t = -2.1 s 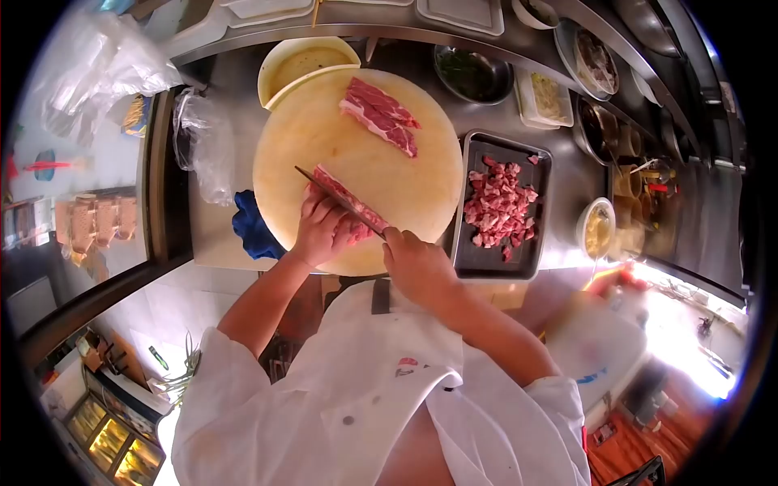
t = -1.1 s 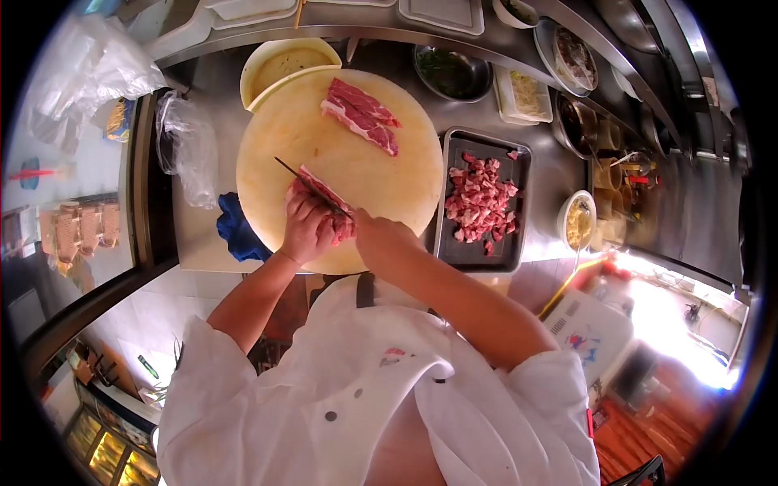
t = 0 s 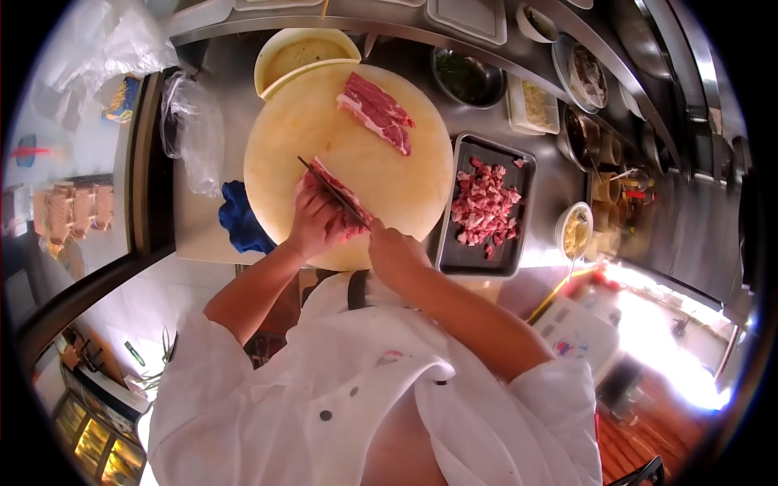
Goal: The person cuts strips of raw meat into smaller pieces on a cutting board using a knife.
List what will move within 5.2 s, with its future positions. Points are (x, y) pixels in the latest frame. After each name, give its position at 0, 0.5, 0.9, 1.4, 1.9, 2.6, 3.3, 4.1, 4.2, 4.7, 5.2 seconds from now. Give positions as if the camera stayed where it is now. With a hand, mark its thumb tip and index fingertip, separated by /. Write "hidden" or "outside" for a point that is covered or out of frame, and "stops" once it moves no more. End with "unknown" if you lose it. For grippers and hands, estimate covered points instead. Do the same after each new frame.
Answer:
dark steel cleaver: (337, 194) (342, 200) (351, 206) (364, 217) (392, 184) (330, 186) (334, 183) (340, 214) (342, 213) (338, 204) (337, 203)
long marbled meat slice: hidden hidden hidden (352, 188) (353, 171) (363, 169) stops
right hand: (376, 243)/(380, 234) (381, 246)/(382, 236) (388, 250)/(392, 243) (399, 266)/(405, 261) (418, 234)/(424, 232) (373, 227)/(381, 222) (372, 224)/(377, 216) (390, 268)/(393, 260) (387, 265)/(393, 261) (386, 259)/(387, 251) (383, 262)/(383, 248)

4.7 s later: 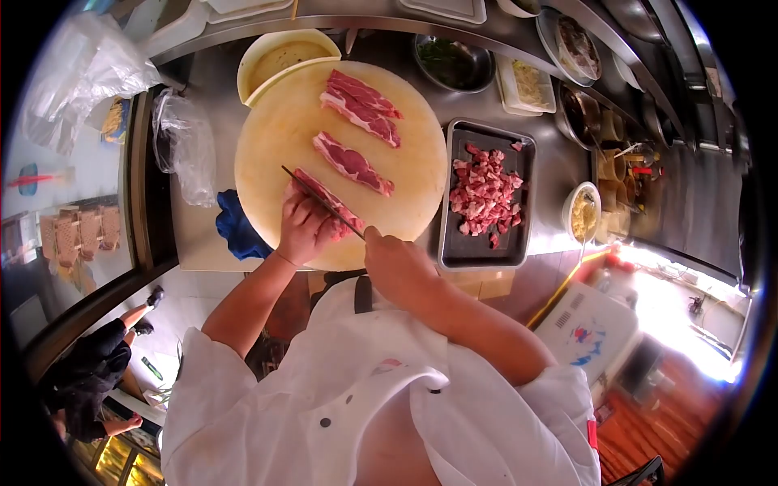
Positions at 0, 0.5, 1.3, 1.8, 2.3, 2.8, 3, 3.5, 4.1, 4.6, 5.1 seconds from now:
dark steel cleaver: (325, 203) (325, 202) (306, 183) (300, 177) (305, 183) (310, 186) (343, 212) (372, 191) (333, 197) (268, 171) (375, 223)
thick chunk of raw meat: (322, 208) (323, 208) (314, 205) (308, 205) (310, 203) (310, 206) (312, 214) (310, 220) (310, 220) (307, 233) (314, 242)
long marbled meat slice: (353, 164) (353, 164) (353, 164) (353, 164) (353, 164) (353, 164) (353, 164) (355, 151) (356, 142) stops
long fat-edged meat slice: hidden hidden hidden hidden hidden (323, 176) (323, 175) (328, 157) stops
left hand: (330, 219)/(330, 209) (332, 220)/(329, 209) (330, 220)/(328, 211) (330, 219)/(330, 211) (330, 220)/(330, 215) (324, 215)/(323, 209) (321, 219)/(322, 211) (316, 244)/(320, 221) (331, 238)/(323, 220) (335, 238)/(321, 220) (314, 247)/(311, 235)
right hand: (378, 256)/(379, 247) (376, 259)/(376, 244) (351, 232)/(351, 220) (339, 220)/(344, 212) (347, 227)/(350, 220) (352, 231)/(354, 221) (389, 260)/(392, 254) (409, 231)/(414, 227) (379, 230)/(385, 224) (315, 209)/(322, 192) (419, 253)/(424, 248)

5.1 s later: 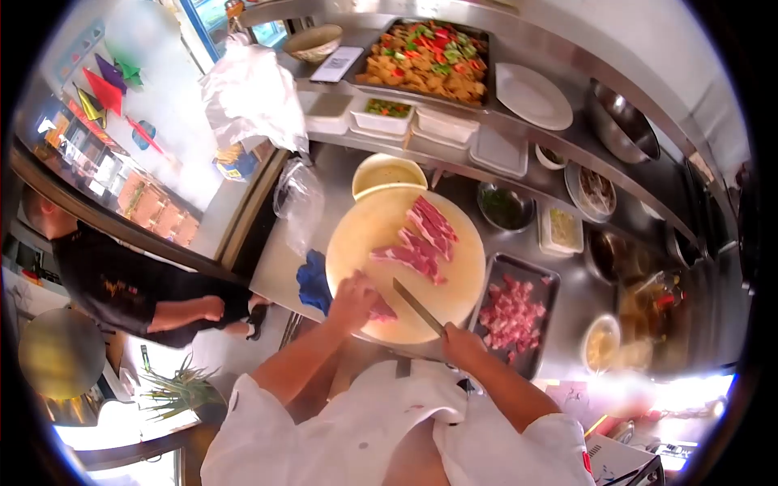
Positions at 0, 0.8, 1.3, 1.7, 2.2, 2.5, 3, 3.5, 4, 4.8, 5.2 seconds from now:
dark steel cleaver: (418, 306) (446, 322) (425, 283) (399, 280) (401, 287) (396, 283) (439, 293) (411, 291) (425, 283) (399, 288) (398, 280)
thick chunk of raw meat: (372, 301) (363, 247) (377, 288) (377, 285) (380, 287) (380, 288) (399, 288) (389, 288) stops
left hand: (370, 305)/(372, 295) (360, 247)/(371, 234) (372, 297)/(376, 277) (377, 299)/(380, 288) (375, 300)/(379, 289) (377, 298)/(379, 285) (399, 283)/(398, 279) (384, 294)/(386, 287) (380, 296)/(382, 291) (392, 301)/(396, 296) (392, 303)/(400, 289)
right hand: (444, 337)/(450, 336) (465, 356)/(470, 355) (444, 316)/(451, 317) (417, 316)/(425, 318) (419, 324)/(426, 326) (413, 322)/(421, 322) (445, 330)/(451, 333) (427, 329)/(435, 330) (444, 317)/(449, 317) (417, 327)/(424, 327) (413, 319)/(420, 317)

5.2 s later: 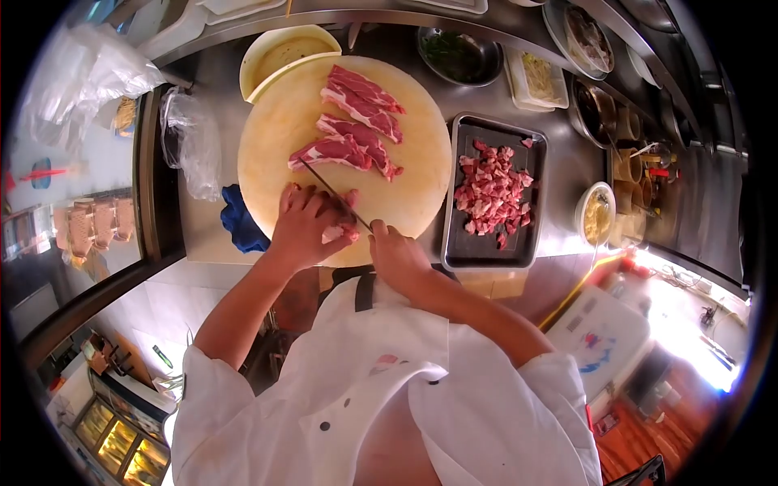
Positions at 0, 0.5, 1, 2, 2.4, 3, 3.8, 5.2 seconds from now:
dark steel cleaver: (336, 194) (366, 197) (354, 225) (436, 217) (498, 231) (528, 256) (336, 219) (496, 187)
thick chunk of raw meat: (329, 217) (334, 230) (337, 234) (335, 231) (323, 228) (323, 228) (332, 233) (346, 231)
small meat scrap: hidden hidden (345, 205) (401, 193) (394, 171) hidden hidden hidden
left hand: (337, 231)/(340, 210) (319, 248)/(333, 232) (328, 249)/(347, 232) (332, 220)/(325, 201) (413, 200)/(415, 188) (420, 207)/(429, 194) (345, 238)/(344, 228) (351, 224)/(347, 214)
right hand: (371, 241)/(380, 235) (401, 244)/(408, 239) (400, 268)/(403, 260) (469, 265)/(473, 263) (497, 281)/(498, 278) (520, 301)/(519, 299) (397, 246)/(397, 237) (506, 240)/(507, 243)

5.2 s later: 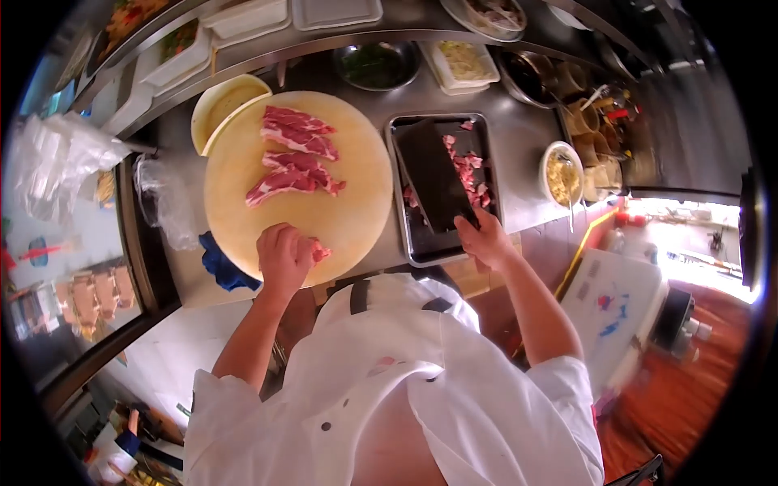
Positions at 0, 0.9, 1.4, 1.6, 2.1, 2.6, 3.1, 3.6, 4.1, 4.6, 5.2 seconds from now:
dark steel cleaver: (433, 175) (466, 165) (392, 217) (375, 221) (329, 227) (308, 246) (306, 244) (289, 233) (276, 228) (332, 229) (323, 216)
thick chunk of raw meat: (304, 249) (291, 256) (278, 249) (288, 251) stops
left hand: (305, 242)/(299, 234) (276, 247)/(277, 245) (271, 257)/(264, 233) (280, 254)/(268, 244) (308, 255)/(302, 249) (310, 253)/(309, 247) (308, 251)/(308, 244) (309, 251)/(310, 244) (310, 249)/(310, 244) (299, 266)/(296, 256) (292, 261)/(285, 250)
right hand: (456, 222)/(459, 225) (491, 201)/(492, 200) (435, 249)/(440, 246) (416, 255)/(424, 254) (373, 263)/(378, 256) (360, 282)/(367, 274) (364, 277)/(361, 264) (344, 268)/(340, 255) (332, 261)/(326, 248) (377, 259)/(379, 252) (363, 245)/(368, 240)

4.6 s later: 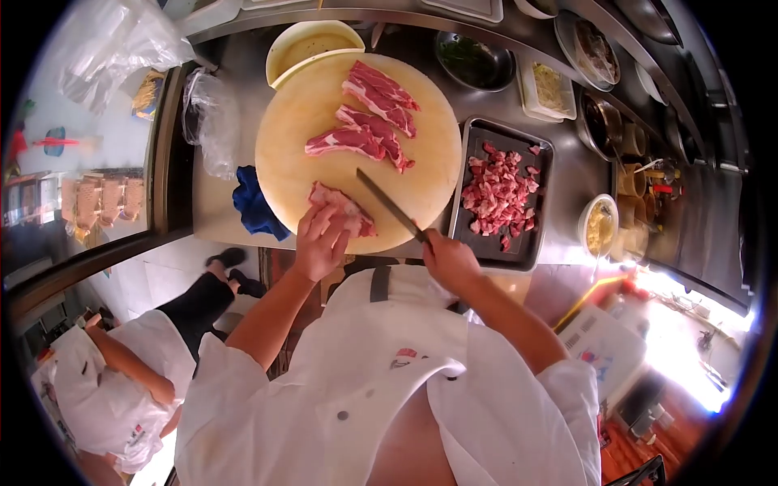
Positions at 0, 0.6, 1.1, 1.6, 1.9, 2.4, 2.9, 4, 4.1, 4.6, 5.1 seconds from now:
dark steel cleaver: (390, 204) (386, 188) (370, 191) (349, 208) (348, 208) (354, 212) (338, 192) (358, 213) (377, 218) (388, 184) (397, 190)
thick chunk of raw meat: (340, 211) (342, 208) (341, 209) (341, 208) (344, 208) (345, 209) (343, 204) (339, 212) (336, 217) (330, 224) (339, 200)
short strip of raw meat: hidden (378, 195) (396, 195) (396, 195) (396, 195) (396, 195) (396, 195) (396, 195) (396, 195) (409, 176) (412, 176)
thin strip of raw meat: hidden hidden hidden hidden hidden hidden hidden (368, 216) (385, 223) (401, 180) (404, 181)
left hand: (344, 230)/(346, 219) (339, 223)/(337, 210) (339, 221)/(338, 207) (341, 219)/(343, 210) (342, 219)/(345, 208) (342, 218)/(342, 209) (345, 217)/(346, 205) (337, 225)/(339, 215) (329, 235)/(331, 224) (327, 215)/(303, 206) (323, 202)/(305, 178)
right hand: (427, 248)/(430, 242) (418, 230)/(422, 226) (406, 241)/(411, 233) (386, 256)/(396, 251) (393, 260)/(398, 252) (402, 268)/(402, 256) (382, 245)/(383, 236) (403, 262)/(406, 252) (415, 260)/(419, 252) (427, 230)/(430, 222) (427, 234)/(431, 232)

